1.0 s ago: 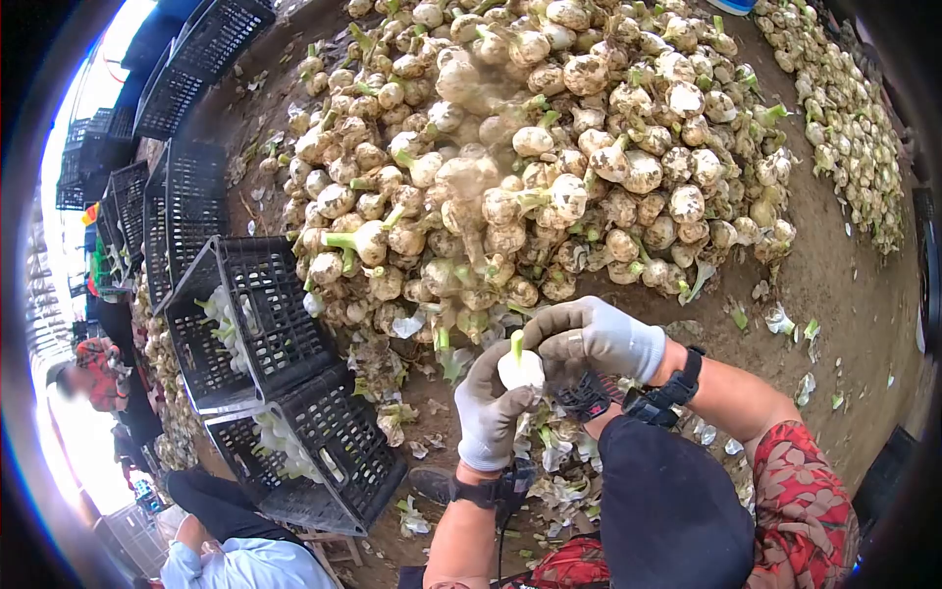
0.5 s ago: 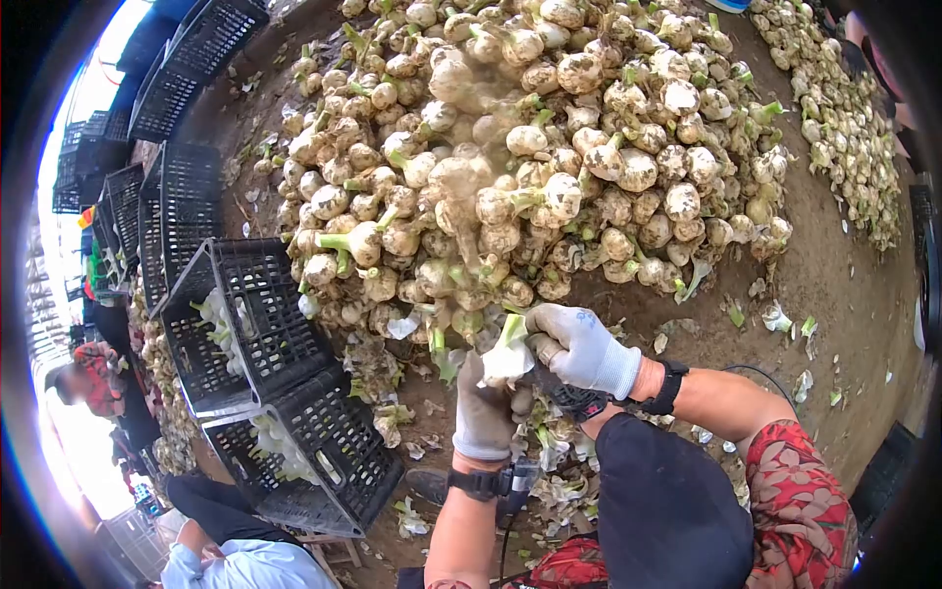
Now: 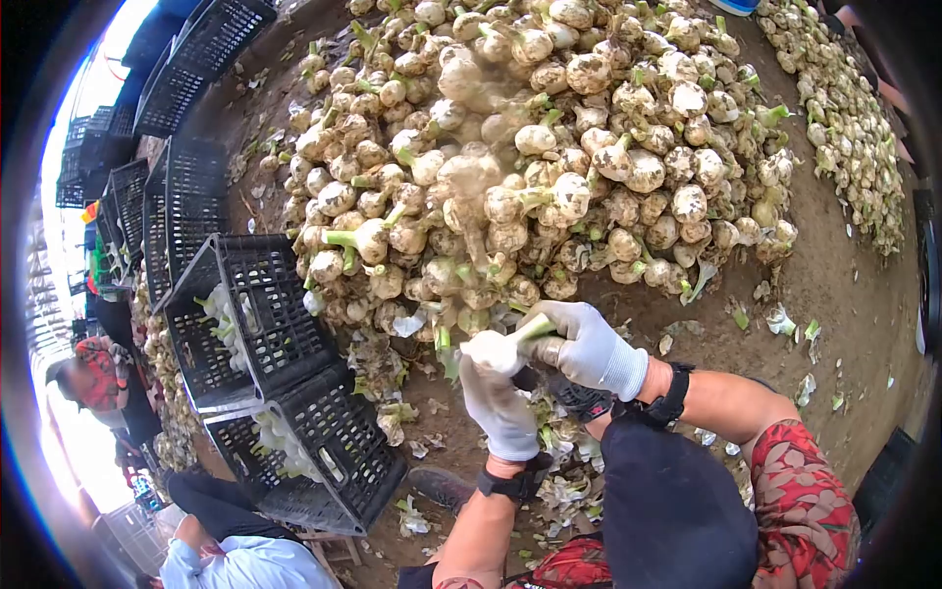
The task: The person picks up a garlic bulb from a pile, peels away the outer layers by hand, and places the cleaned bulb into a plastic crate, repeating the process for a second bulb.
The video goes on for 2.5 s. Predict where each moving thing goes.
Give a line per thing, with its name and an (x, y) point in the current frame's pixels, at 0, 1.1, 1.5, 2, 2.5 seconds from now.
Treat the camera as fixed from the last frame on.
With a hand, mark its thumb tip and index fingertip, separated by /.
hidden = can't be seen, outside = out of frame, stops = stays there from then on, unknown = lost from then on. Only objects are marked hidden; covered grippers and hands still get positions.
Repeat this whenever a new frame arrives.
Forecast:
white garlic bulb with green stem: (493, 353) (499, 354) (496, 362) (503, 366) (527, 375)
left hand: (478, 371)/(475, 341) (462, 376)/(494, 338) (470, 368)/(492, 348) (487, 365)/(484, 345) (525, 384)/(515, 344)
right hand: (522, 348)/(519, 343) (539, 379)/(534, 367) (544, 373)/(532, 303) (530, 357)/(531, 345) (543, 339)/(539, 334)

